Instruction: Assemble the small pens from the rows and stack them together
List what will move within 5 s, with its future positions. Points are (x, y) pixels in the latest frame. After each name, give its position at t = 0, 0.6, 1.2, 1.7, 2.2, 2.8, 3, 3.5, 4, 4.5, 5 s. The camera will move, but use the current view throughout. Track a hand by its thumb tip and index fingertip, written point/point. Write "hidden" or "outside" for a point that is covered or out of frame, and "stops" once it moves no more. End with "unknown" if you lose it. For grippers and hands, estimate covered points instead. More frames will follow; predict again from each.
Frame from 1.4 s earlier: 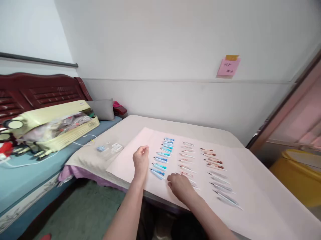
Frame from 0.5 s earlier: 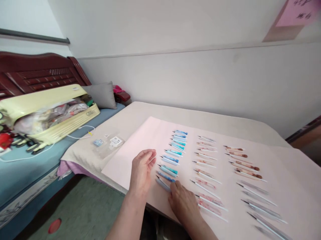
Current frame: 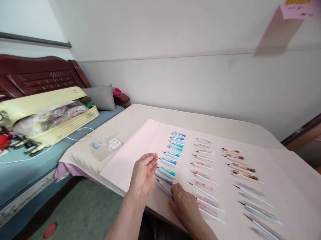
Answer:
light blue pen tip section: (162, 187) (162, 188) (179, 171) (172, 168) (162, 162) (177, 171) (178, 170) (184, 175) (171, 169) (154, 155) (143, 151)
white pen refill: (163, 190) (163, 191) (179, 174) (182, 169) (177, 175) (184, 179) (185, 178) (190, 182) (178, 176) (165, 161) (151, 154)
left hand: (153, 156)/(153, 154) (154, 157)/(154, 155) (169, 164)/(167, 163) (168, 162)/(168, 162) (160, 157)/(160, 158) (174, 162)/(174, 164) (175, 163)/(175, 165) (181, 168)/(182, 172) (170, 164)/(171, 165) (156, 152)/(155, 154) (145, 151)/(144, 151)
right hand: (175, 197)/(172, 195) (173, 195)/(171, 196) (184, 180)/(184, 184) (186, 177)/(184, 179) (186, 181)/(184, 186) (184, 179)/(186, 181) (185, 180)/(188, 183) (188, 179)/(192, 181) (180, 175)/(183, 178) (171, 165)/(171, 167) (169, 182)/(165, 182)

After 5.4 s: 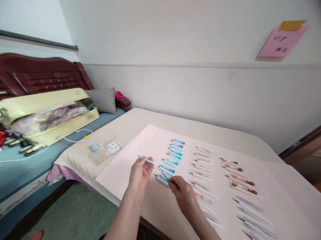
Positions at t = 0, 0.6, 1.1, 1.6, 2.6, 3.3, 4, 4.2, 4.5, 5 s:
light blue pen tip section: (144, 159) (158, 161) (163, 162) (165, 162) (164, 162) (163, 163) (166, 160) (160, 157) (162, 158) (166, 159)
white pen refill: (153, 163) (165, 169) hidden hidden hidden hidden hidden hidden hidden hidden
blue patterned pen barrel: (167, 177) (173, 177) (175, 176) (176, 176) (174, 179) (173, 183) (174, 181) (168, 178) (169, 177) (168, 179)
left hand: (146, 157)/(145, 157) (162, 159)/(161, 162) (168, 161)/(168, 163) (169, 163)/(171, 163) (168, 162)/(167, 159) (168, 162)/(166, 159) (172, 165)/(172, 168) (166, 161)/(165, 161) (167, 163)/(168, 162) (170, 164)/(171, 165)
right hand: (171, 182)/(169, 184) (179, 180)/(176, 184) (180, 180)/(177, 179) (181, 180)/(180, 189) (177, 180)/(175, 188) (175, 181)/(172, 188) (176, 179)/(173, 189) (177, 179)/(170, 181) (171, 187)/(169, 177) (167, 190)/(169, 182)

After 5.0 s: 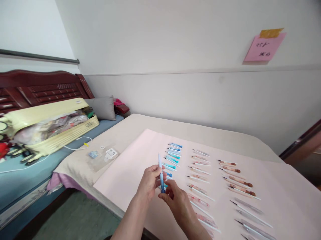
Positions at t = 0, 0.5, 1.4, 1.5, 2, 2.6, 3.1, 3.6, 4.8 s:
light blue pen tip section: (160, 162) (160, 162) (161, 162) (162, 162) (163, 161) (162, 162) (157, 162) (123, 162) (127, 159)
blue patterned pen barrel: (162, 183) (162, 184) (163, 186) (163, 186) (165, 184) (163, 184) (159, 182) (108, 180) (112, 176)
left hand: (163, 167)/(165, 168) (162, 167)/(165, 169) (163, 167)/(166, 169) (163, 167)/(166, 168) (165, 167)/(167, 169) (164, 167)/(166, 168) (160, 166)/(162, 165) (118, 168)/(122, 166) (124, 163)/(126, 162)
right hand: (162, 194)/(163, 185) (163, 195)/(163, 188) (163, 199)/(164, 193) (163, 199)/(164, 194) (165, 194)/(166, 193) (164, 197)/(165, 193) (165, 194)/(164, 190) (168, 191)/(169, 193) (173, 187)/(174, 192)

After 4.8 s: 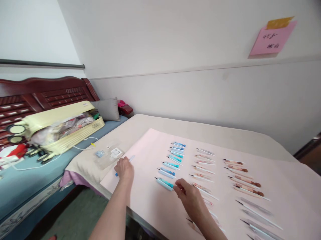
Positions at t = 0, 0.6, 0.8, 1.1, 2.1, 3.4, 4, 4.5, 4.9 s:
pale teal pen tip section: (163, 184) (163, 184) (163, 184) (162, 189) (151, 166) (152, 166) (166, 175) (151, 164) (149, 167)
white pen refill: (164, 186) (164, 186) (164, 186) (163, 192) (168, 187) (162, 179) (172, 181) (159, 171) (155, 176)
left hand: (129, 162)/(130, 161) (148, 163)/(147, 161) (147, 162)/(146, 160) (147, 162)/(146, 161) (152, 163)/(151, 163) (153, 162)/(152, 161) (168, 170)/(168, 172) (151, 162)/(150, 162) (150, 165)/(149, 165)
right hand: (176, 186)/(177, 190) (175, 190)/(173, 190) (173, 192)/(171, 191) (170, 194)/(170, 195) (177, 189)/(176, 192) (171, 187)/(170, 191) (173, 181)/(174, 184) (174, 179)/(175, 184) (172, 186)/(170, 186)

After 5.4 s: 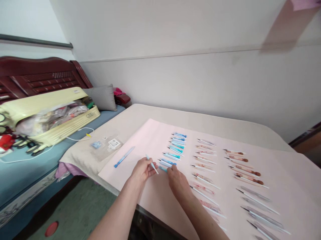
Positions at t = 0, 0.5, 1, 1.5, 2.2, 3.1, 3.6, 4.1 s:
pale teal pen tip section: (150, 161) (152, 163) (150, 155) (151, 151) (160, 153) (164, 153) (163, 154) (162, 154)
white pen refill: (155, 170) (157, 173) (156, 162) (159, 156) hidden hidden hidden hidden
teal patterned pen barrel: (164, 169) (164, 169) (170, 160) (169, 163) (171, 169) stops
left hand: (153, 159)/(151, 160) (155, 160)/(153, 161) (151, 153)/(150, 153) (151, 149)/(150, 150) (164, 152)/(163, 154) (168, 154)/(168, 154) (166, 154)/(164, 150) (164, 153)/(162, 151)
right hand: (173, 175)/(169, 174) (172, 174)/(167, 174) (170, 165)/(168, 167) (176, 170)/(171, 168) (176, 173)/(172, 171) (176, 169)/(172, 176) (176, 169)/(172, 176) (174, 170)/(171, 178)

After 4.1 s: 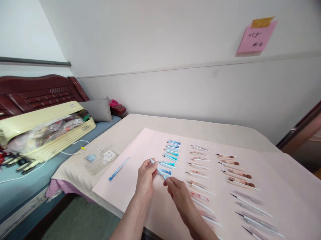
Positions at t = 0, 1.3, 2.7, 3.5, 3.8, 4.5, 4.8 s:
pale teal pen tip section: (153, 163) (153, 160) (127, 161) stops
teal patterned pen barrel: (164, 175) (164, 179) (114, 181) (117, 177) stops
light blue pen tip section: (161, 174) (161, 174) (161, 174) (161, 174) (161, 174) (158, 180) (158, 179)
white pen refill: hidden hidden (162, 175) (162, 175) (162, 175) (158, 181) (158, 179)
left hand: (157, 162)/(155, 160) (160, 167)/(159, 162) (122, 166)/(125, 165) (152, 167)/(154, 167) (154, 170)/(154, 172) (152, 170)/(153, 173) (157, 173)/(157, 174)
right hand: (167, 179)/(165, 187) (165, 187)/(164, 181) (170, 190)/(165, 185) (172, 183)/(168, 178) (171, 181)/(167, 180) (166, 185)/(164, 183) (163, 183)/(164, 183)

